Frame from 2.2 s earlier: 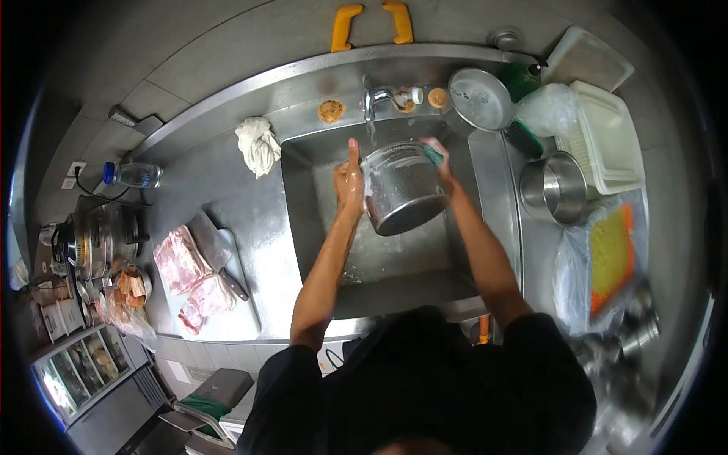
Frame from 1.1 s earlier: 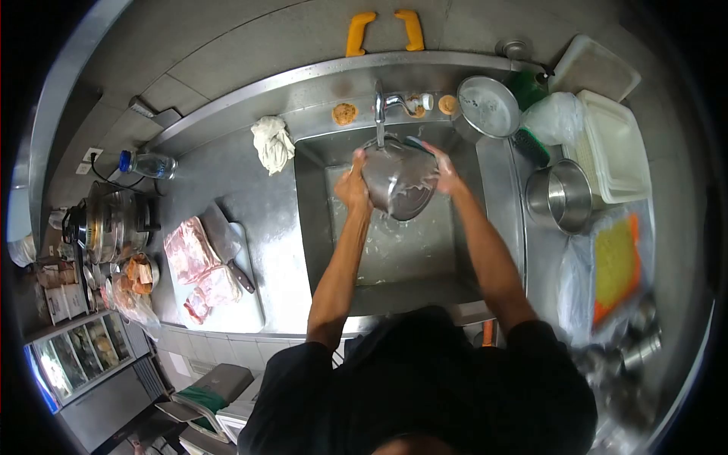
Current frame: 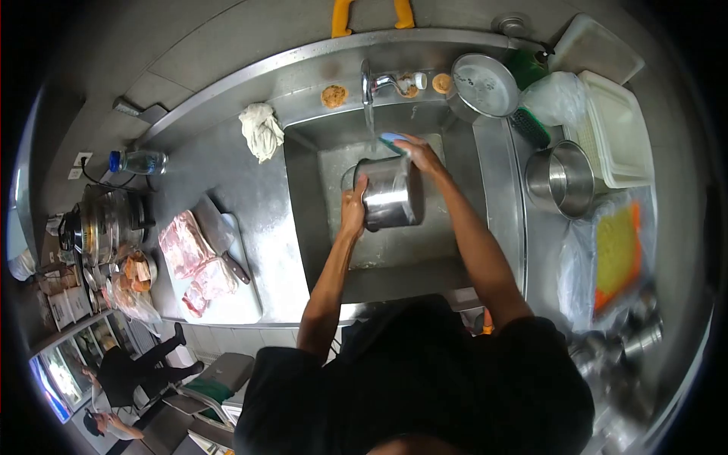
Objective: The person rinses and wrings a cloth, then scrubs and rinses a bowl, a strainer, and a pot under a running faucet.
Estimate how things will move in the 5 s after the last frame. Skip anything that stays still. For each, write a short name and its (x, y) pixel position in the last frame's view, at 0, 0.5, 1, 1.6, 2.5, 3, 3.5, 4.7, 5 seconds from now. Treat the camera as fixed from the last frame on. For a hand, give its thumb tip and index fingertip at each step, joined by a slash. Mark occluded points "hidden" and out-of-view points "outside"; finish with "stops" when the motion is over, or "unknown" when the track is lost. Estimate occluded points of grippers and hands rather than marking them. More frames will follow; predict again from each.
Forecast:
larger stainless steel pot: (389, 192) (375, 147) (387, 139) (386, 157) (380, 146) (381, 161) (382, 137) (367, 146) (410, 180)
blue and green sponge: (394, 141) (392, 148) (369, 172) (404, 169) (395, 155) (393, 172) (367, 158) (434, 238) (442, 258)
left hand: (362, 173)/(369, 193) (352, 150)/(340, 146) (360, 153)/(331, 132) (367, 161)/(340, 126) (369, 152)/(332, 123) (363, 171)/(333, 144) (359, 143)/(336, 132) (393, 143)/(383, 139) (402, 133)/(401, 140)
right hand: (397, 141)/(395, 134) (382, 158)/(388, 152) (378, 193)/(363, 158) (406, 173)/(390, 167) (399, 169)/(378, 156) (404, 180)/(380, 165) (355, 173)/(356, 149) (427, 226)/(436, 229) (439, 248)/(443, 249)

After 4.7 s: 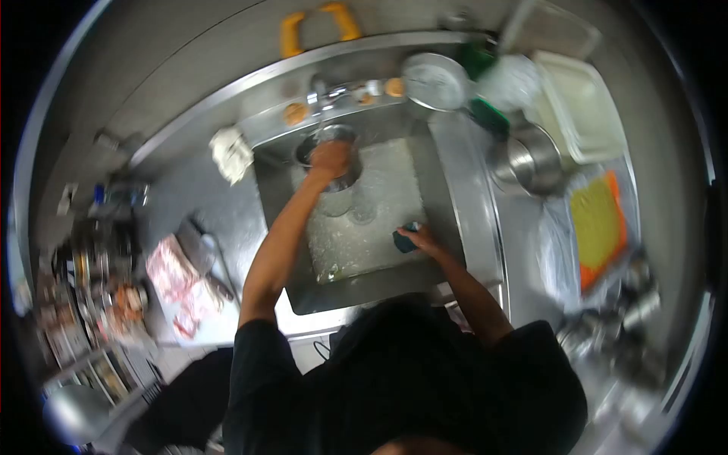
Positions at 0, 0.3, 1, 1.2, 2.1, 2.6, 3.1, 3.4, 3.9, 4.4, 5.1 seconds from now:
larger stainless steel pot: (330, 157) (375, 184) (535, 157) (525, 160) stops
small stainless steel pot: (333, 200) (333, 200) (333, 200) (333, 200) (345, 183) (350, 184) (342, 184) (335, 181) (346, 164) (350, 155) (338, 155)
blue and green sponge: (406, 238) (417, 256) (431, 242) (438, 208) (391, 106) (351, 151) (336, 165) (359, 160) (389, 151) (347, 148) (343, 188)
left hand: (353, 150)/(343, 147) (360, 139)/(360, 146) (516, 168)/(519, 165) (437, 142)/(436, 136) (335, 175)/(343, 180) (329, 159)/(333, 176) (326, 166)/(342, 181) (310, 175)/(327, 183) (317, 158)/(317, 153) (339, 165)/(323, 146) (319, 158)/(309, 145)
right hand: (398, 227)/(408, 229) (412, 247)/(418, 248) (436, 220)/(422, 222) (455, 195)/(442, 193) (394, 111)/(390, 93) (354, 152)/(350, 152) (335, 161)/(333, 148) (356, 160)/(361, 150) (373, 140)/(361, 145) (352, 159)/(353, 151) (352, 186)/(342, 175)

